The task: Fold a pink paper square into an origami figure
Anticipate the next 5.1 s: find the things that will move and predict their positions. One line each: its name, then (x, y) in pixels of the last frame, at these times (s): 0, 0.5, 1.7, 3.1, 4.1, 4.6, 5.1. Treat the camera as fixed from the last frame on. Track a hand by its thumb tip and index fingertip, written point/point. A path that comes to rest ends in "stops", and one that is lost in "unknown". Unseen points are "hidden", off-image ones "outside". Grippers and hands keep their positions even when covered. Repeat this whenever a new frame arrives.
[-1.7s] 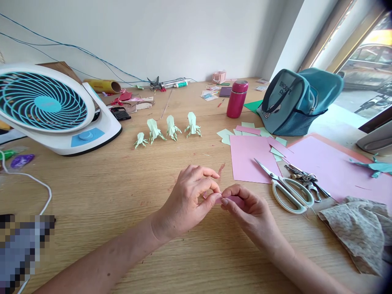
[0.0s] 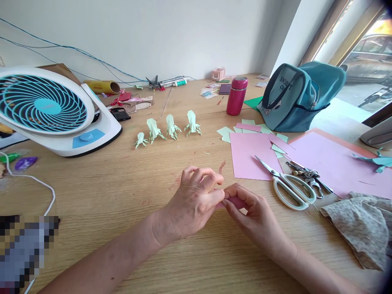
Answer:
pink origami piece with pointed flap: (233, 202) (223, 195) (224, 190) (225, 191) (211, 193) (211, 193) (222, 191)
left hand: (220, 196)/(218, 201) (218, 189)/(219, 193) (226, 192)/(221, 189) (218, 193)/(223, 200) (220, 193)/(221, 197) (223, 193)/(222, 196) (220, 193)/(223, 200)
right hand: (223, 201)/(222, 207) (224, 194)/(225, 195) (227, 191)/(228, 195) (229, 194)/(229, 201) (230, 197)/(222, 193) (230, 196)/(225, 195) (232, 196)/(227, 199)

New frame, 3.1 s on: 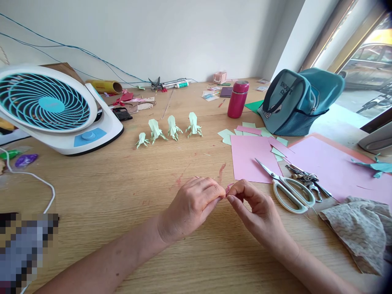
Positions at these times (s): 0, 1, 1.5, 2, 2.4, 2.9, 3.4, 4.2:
pink origami piece with pointed flap: (225, 193) (211, 194) (211, 194) (223, 193) (215, 196) (219, 188) (222, 196) (223, 190)
left hand: (219, 195)/(223, 202) (221, 194)/(222, 198) (223, 195)/(222, 198) (221, 195)/(223, 201) (222, 197)/(227, 196) (223, 185)/(217, 188) (229, 192)/(220, 190) (231, 193)/(222, 193)
right hand: (229, 196)/(229, 203) (230, 199)/(222, 195) (230, 198)/(225, 197) (232, 197)/(227, 200) (231, 197)/(233, 205) (228, 192)/(228, 193) (227, 193)/(230, 186) (229, 193)/(228, 192)

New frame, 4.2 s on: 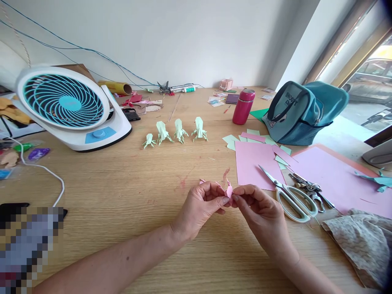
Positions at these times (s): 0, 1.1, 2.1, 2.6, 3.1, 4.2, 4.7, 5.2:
pink origami piece with pointed flap: (228, 194) (239, 194) (233, 201) (233, 198) (235, 198) (240, 197) (241, 197) (242, 193)
pink origami piece with thin legs: (203, 182) (208, 187) (214, 186) (215, 186) (217, 190) (221, 189) (221, 192) (219, 185)
left hand: (236, 197)/(227, 196) (208, 182)/(210, 179) (222, 191)/(224, 188) (221, 192)/(223, 188) (224, 195)/(228, 192) (231, 197)/(230, 191) (229, 198)/(231, 192) (225, 190)/(225, 184)
right hand: (234, 196)/(232, 196) (239, 197)/(242, 201) (230, 204)/(232, 206) (231, 201)/(233, 200) (232, 202)/(231, 197) (235, 202)/(234, 193) (236, 201)/(233, 194) (237, 197)/(235, 190)

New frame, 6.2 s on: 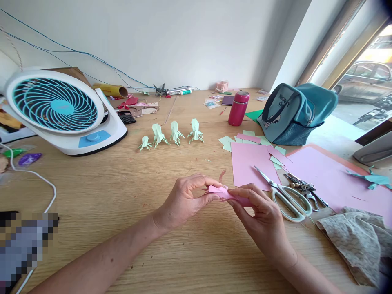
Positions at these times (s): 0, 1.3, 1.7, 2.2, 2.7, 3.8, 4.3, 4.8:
pink origami piece with pointed flap: (239, 198) (216, 230) (212, 234) (211, 231) (209, 235) (208, 240) (207, 243) (207, 247)
pink origami piece with thin legs: (217, 191) (214, 194) (214, 197) (215, 199) (213, 199) (212, 205) stops
left hand: (219, 194)/(223, 188) (222, 204)/(224, 196) (224, 205)/(226, 201) (222, 206)/(225, 202) (221, 206)/(224, 205) (219, 213)/(222, 210) stops
right hand: (232, 201)/(227, 194) (228, 233)/(213, 225) (224, 237)/(210, 233) (223, 235)/(210, 232) (222, 239)/(208, 234) (217, 247)/(209, 242) (216, 249)/(216, 251) (216, 250)/(214, 252)

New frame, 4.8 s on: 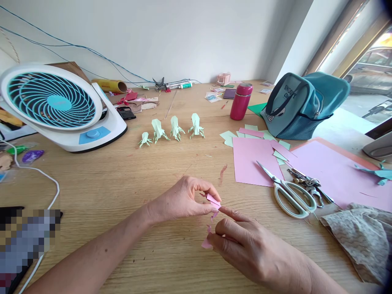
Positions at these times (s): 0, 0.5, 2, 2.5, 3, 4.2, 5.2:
pink origami piece with pointed flap: (207, 243) (207, 243) (243, 199) (244, 200) (243, 197) (238, 197) (234, 199)
pink origami piece with thin legs: (213, 202) (212, 200) (213, 190) (215, 191) (216, 191) (218, 192) (221, 195)
left hand: (218, 207)/(221, 207) (214, 205)/(219, 206) (220, 197)/(220, 191) (223, 197)/(224, 191) (222, 197)/(219, 191) (223, 199)/(224, 191) (222, 200)/(230, 199)
right hand: (216, 246)/(214, 248) (215, 246)/(211, 247) (239, 202)/(233, 196) (237, 203)/(231, 199) (235, 197)/(231, 196) (238, 200)/(229, 193) (237, 201)/(226, 196)

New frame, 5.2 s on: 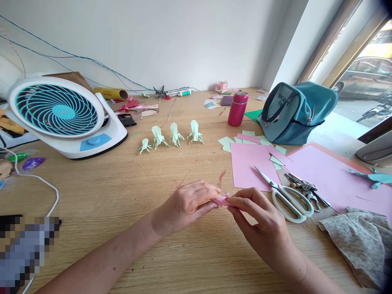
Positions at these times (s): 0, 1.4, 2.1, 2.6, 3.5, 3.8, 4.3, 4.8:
left hand: (220, 205)/(228, 205) (221, 208)/(223, 206) (222, 209)/(227, 203) (222, 204)/(223, 200) (222, 207)/(227, 205) (220, 209)/(227, 207) (224, 209)/(216, 203) (225, 210)/(222, 209)

